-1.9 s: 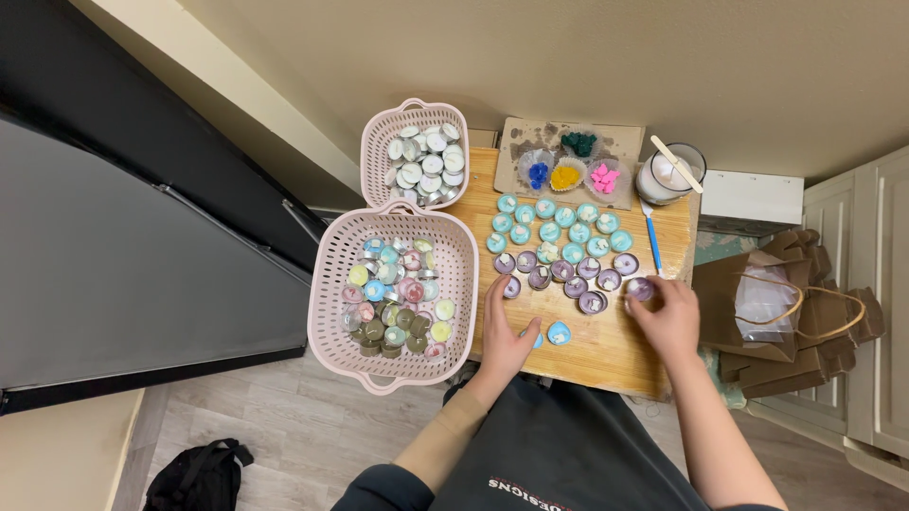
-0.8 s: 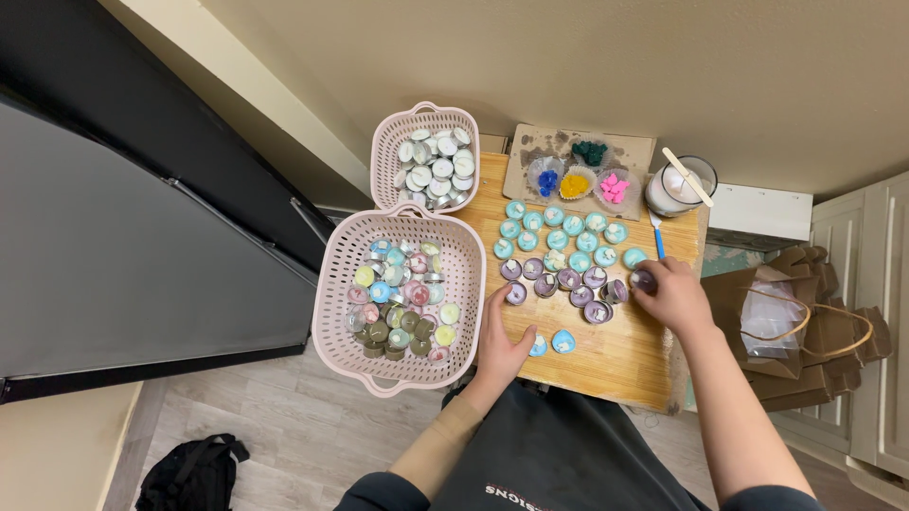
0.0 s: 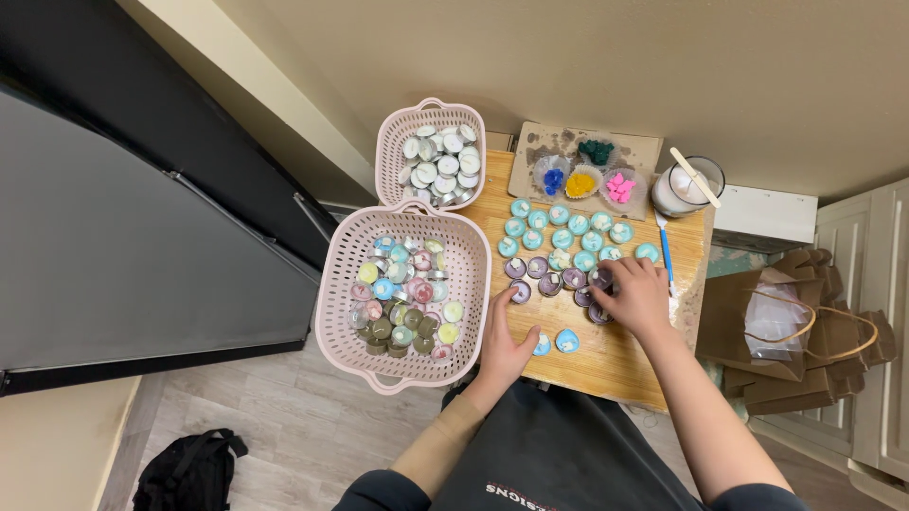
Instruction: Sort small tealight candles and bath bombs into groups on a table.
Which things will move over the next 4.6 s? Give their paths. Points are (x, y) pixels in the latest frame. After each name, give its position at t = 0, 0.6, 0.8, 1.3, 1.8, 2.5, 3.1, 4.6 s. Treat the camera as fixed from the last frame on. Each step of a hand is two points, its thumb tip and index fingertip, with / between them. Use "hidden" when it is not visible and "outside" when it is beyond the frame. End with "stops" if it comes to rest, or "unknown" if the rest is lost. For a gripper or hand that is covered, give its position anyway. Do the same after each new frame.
purple tealight candle: (598, 312) (598, 312) (601, 314) (575, 315) (570, 308) stops
left hand: (538, 327)/(515, 289) (537, 328)/(509, 291) (533, 323)/(506, 291) (535, 313)/(518, 287) (533, 331)/(514, 302) (530, 335)/(523, 313) (492, 383)/(491, 361) (331, 302)/(333, 290)
right hand: (595, 290)/(603, 268) (612, 322)/(636, 309) (602, 328)/(618, 317) (587, 328)/(591, 315) (630, 299)/(635, 290) (554, 342)/(565, 323) (563, 331)/(563, 322) (387, 320)/(401, 296)

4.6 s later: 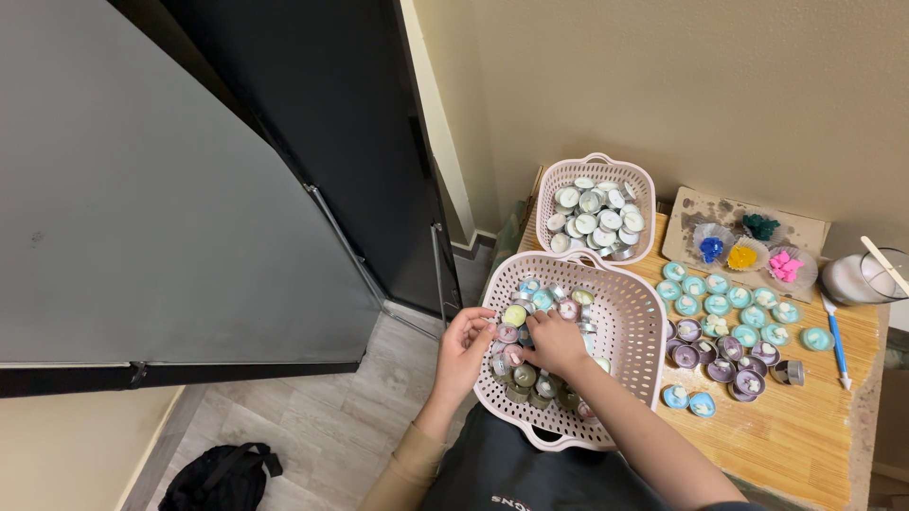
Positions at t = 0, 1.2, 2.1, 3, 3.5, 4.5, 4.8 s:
blue tealight candle: hidden hidden (595, 313) (738, 410) (723, 405) stops
blue tealight candle: hidden hidden hidden hidden hidden (650, 345) (700, 366)
left hand: (492, 328)/(494, 316) (514, 281)/(514, 271) (576, 311)/(574, 291) (520, 290)/(513, 271) (510, 291)/(512, 285) (639, 360)/(645, 354) (664, 393)/(666, 369)
right hand: (517, 352)/(534, 330) (717, 426)/(740, 408) (681, 389)/(691, 365) (746, 409)/(746, 405) (749, 417)/(748, 407) (666, 357)/(651, 337) (706, 375)/(702, 353)

